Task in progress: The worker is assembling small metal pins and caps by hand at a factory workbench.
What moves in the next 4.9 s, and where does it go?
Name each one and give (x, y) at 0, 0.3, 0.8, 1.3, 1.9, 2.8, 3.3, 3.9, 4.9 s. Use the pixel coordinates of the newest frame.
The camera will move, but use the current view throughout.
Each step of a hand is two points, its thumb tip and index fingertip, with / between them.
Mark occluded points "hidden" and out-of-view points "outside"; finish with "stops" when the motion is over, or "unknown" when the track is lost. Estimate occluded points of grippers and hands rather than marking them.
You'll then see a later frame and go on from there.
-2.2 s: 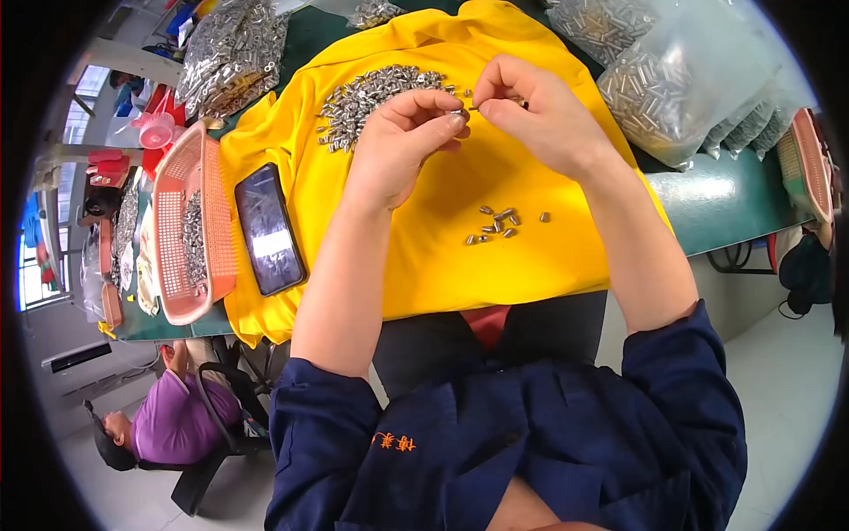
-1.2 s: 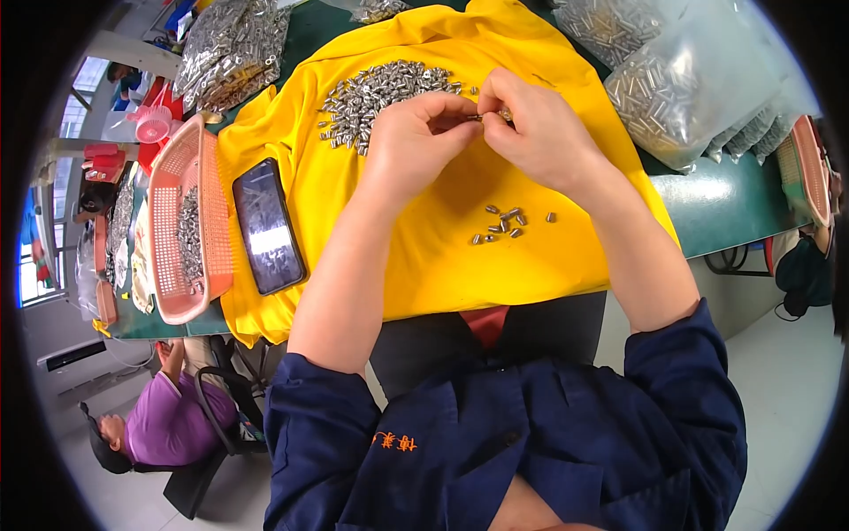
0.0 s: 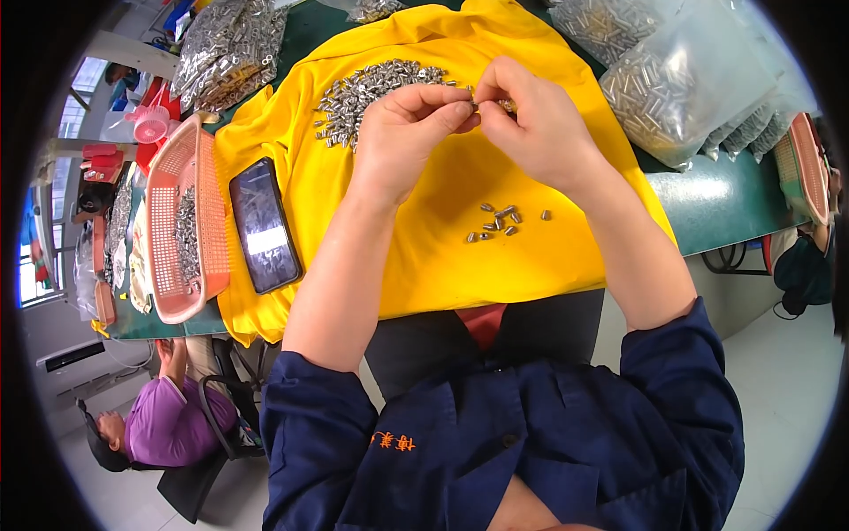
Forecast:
thin metal pin tool with brass grip: (496, 105) (497, 91) (498, 69) (495, 91) (508, 84) (526, 73) (488, 114) (489, 120) (507, 105)
small silver metal cap: (472, 106) (450, 99) hidden hidden hidden hidden hidden hidden hidden
left hand: (460, 106)/(465, 94) (443, 102)/(446, 92) (534, 229)/(537, 216) (431, 129)/(427, 119) (452, 126)/(447, 119) (450, 137)/(452, 129) (444, 122)/(449, 106) (453, 132)/(455, 114) (445, 127)/(455, 113)
right hand: (486, 107)/(487, 99) (520, 58)/(522, 64) (478, 67)/(480, 66) (488, 89)/(492, 82) (502, 76)/(502, 71) (514, 74)/(514, 66) (477, 114)/(474, 109) (480, 127)/(478, 118) (497, 104)/(495, 100)

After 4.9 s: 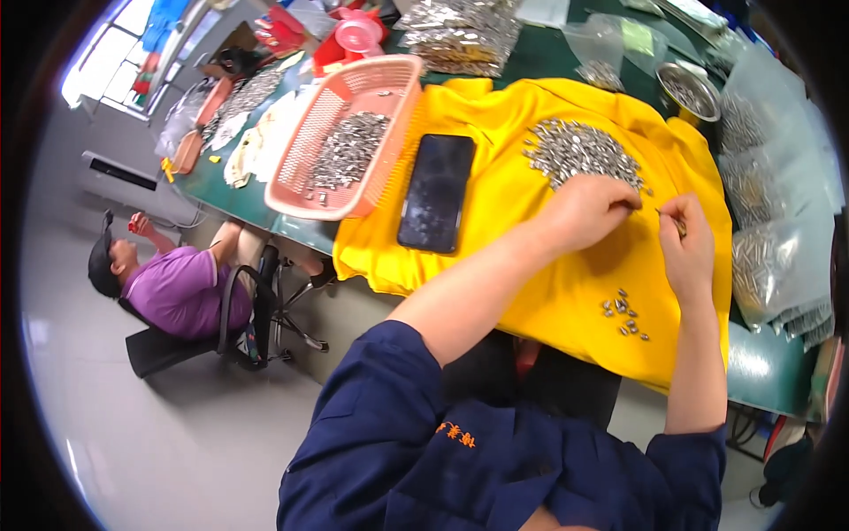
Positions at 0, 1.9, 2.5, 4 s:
left hand: (625, 210)/(634, 203) (649, 209)/(653, 206) (649, 210)/(652, 206) (635, 207)/(640, 199)

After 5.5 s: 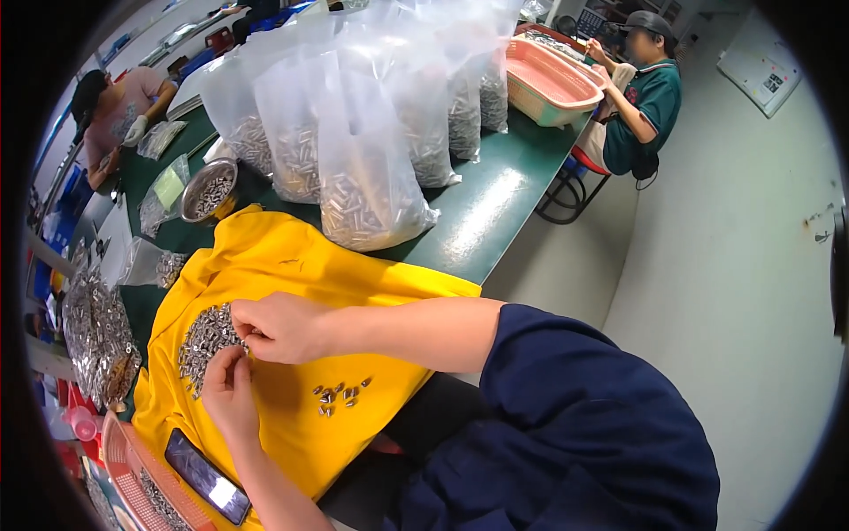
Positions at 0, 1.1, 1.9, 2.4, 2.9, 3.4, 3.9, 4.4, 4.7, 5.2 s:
thin metal pin tool with brass grip: (249, 336) (264, 337) (257, 299) (260, 309) (262, 319) (265, 329) (268, 331) (267, 316) (264, 322) (266, 328)
left hand: (238, 363)/(237, 353) (247, 352)/(246, 342) (247, 338)/(247, 330) (256, 341)/(248, 341) (246, 360)/(243, 352) (248, 352)/(247, 338) (256, 350)/(255, 343) (252, 353)/(249, 337) (247, 350)/(244, 337) (246, 352)/(243, 341)
right hand: (252, 343)/(248, 333) (259, 344)/(257, 336) (250, 308)/(252, 301) (250, 328)/(247, 319) (245, 332)/(240, 327) (261, 339)/(259, 333) (264, 338)/(264, 332) (261, 325)/(261, 317) (260, 331)/(259, 323) (262, 340)/(258, 335)

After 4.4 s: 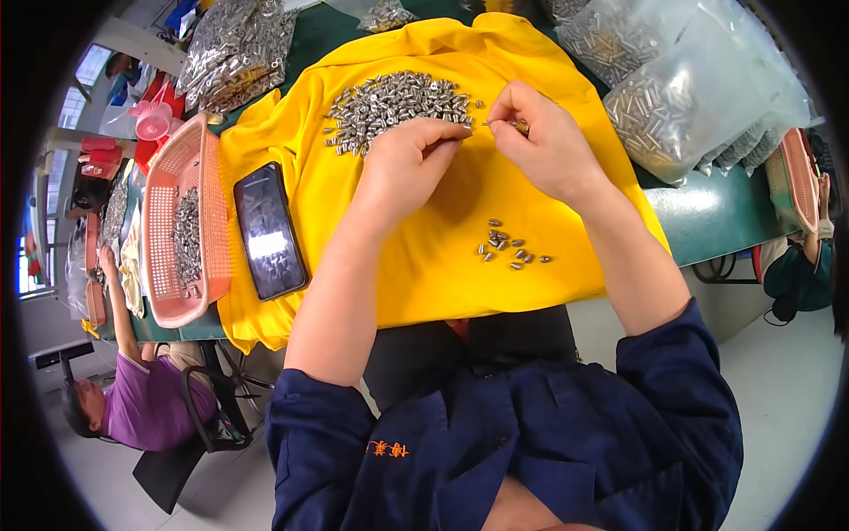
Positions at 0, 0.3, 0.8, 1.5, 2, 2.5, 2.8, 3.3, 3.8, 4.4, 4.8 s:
thin metal pin tool with brass grip: (511, 125) (508, 128) (509, 134) (526, 112) (516, 115) (504, 135) (504, 139) (504, 134) (501, 135) (495, 145) (530, 117)
small silver metal cap: (466, 133) (467, 131) (477, 137) (489, 219) hidden hidden hidden hidden hidden hidden hidden
left hand: (448, 144)/(457, 128) (458, 137)/(462, 124) (461, 138)/(465, 125) (465, 209)/(476, 197) (420, 154)/(426, 146) (454, 142)/(458, 128) (460, 146)/(464, 133) (451, 148)/(451, 133) (449, 139)/(454, 126) (457, 144)/(460, 135) (453, 184)/(459, 174)
right hand: (498, 128)/(501, 121) (496, 131)/(498, 124) (494, 141)/(493, 133) (510, 108)/(511, 107) (502, 114)/(503, 111) (492, 138)/(491, 133) (491, 144)/(489, 140) (489, 139)/(490, 132) (491, 139)/(491, 131) (484, 145)/(487, 138) (514, 121)/(516, 114)

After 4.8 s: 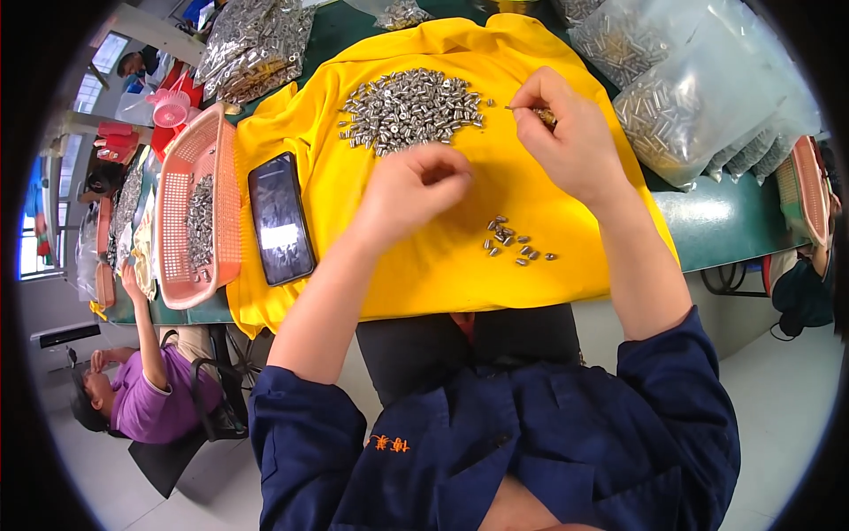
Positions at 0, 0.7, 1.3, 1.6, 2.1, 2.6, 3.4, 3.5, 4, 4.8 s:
thin metal pin tool with brass grip: (535, 114) (522, 120) (510, 135) (504, 143) (510, 130) (507, 132) (526, 117) (528, 115) (524, 117) (509, 145)
small silver metal cap: hidden hidden (475, 140) (479, 145) (473, 133) (473, 137) (487, 214) (484, 217) (469, 234) (469, 234)
left hand: (459, 180)/(466, 170) (437, 140)/(439, 134) (466, 144)/(471, 130) (470, 147)/(474, 135) (460, 143)/(469, 130) (459, 137)/(463, 124) (470, 209)/(479, 199) (469, 211)/(481, 200) (413, 162)/(414, 155) (465, 156)/(463, 142)
right hand: (519, 118)/(521, 111) (510, 122)/(513, 113) (499, 142)/(497, 133) (497, 143)/(499, 138) (501, 130)/(502, 123) (496, 138)/(495, 130) (514, 115)/(514, 109) (514, 115)/(514, 108) (510, 119)/(511, 111) (496, 149)/(495, 139)

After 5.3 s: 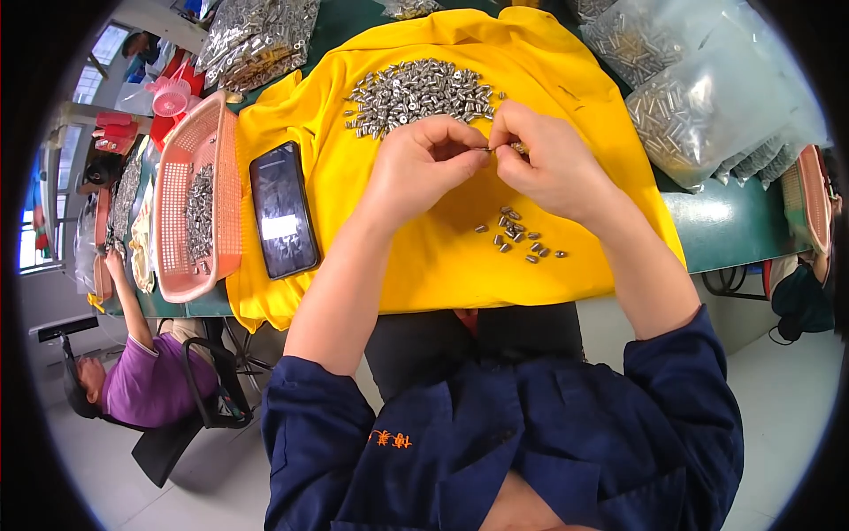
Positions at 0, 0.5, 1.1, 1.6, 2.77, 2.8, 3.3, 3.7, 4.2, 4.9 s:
thin metal pin tool with brass grip: (512, 149) (530, 124) (526, 135) (515, 142) (518, 143) (517, 143) (561, 104) (546, 97) (563, 99) (553, 101)
left hand: (478, 156)/(479, 143) (476, 145)/(481, 125) (473, 138)/(477, 127) (482, 143)/(481, 136) (480, 146)/(481, 134) (480, 146)/(481, 134) (461, 150)/(464, 144) (484, 142)/(492, 134) (501, 120)/(503, 119) (513, 117)/(514, 106)
right hand: (505, 149)/(507, 143) (518, 125)/(518, 119) (513, 139)/(510, 131) (507, 143)/(507, 137) (507, 145)/(508, 137) (507, 144)/(509, 137) (541, 106)/(541, 100) (540, 99)/(540, 92) (552, 102)/(549, 97) (548, 103)/(544, 99)

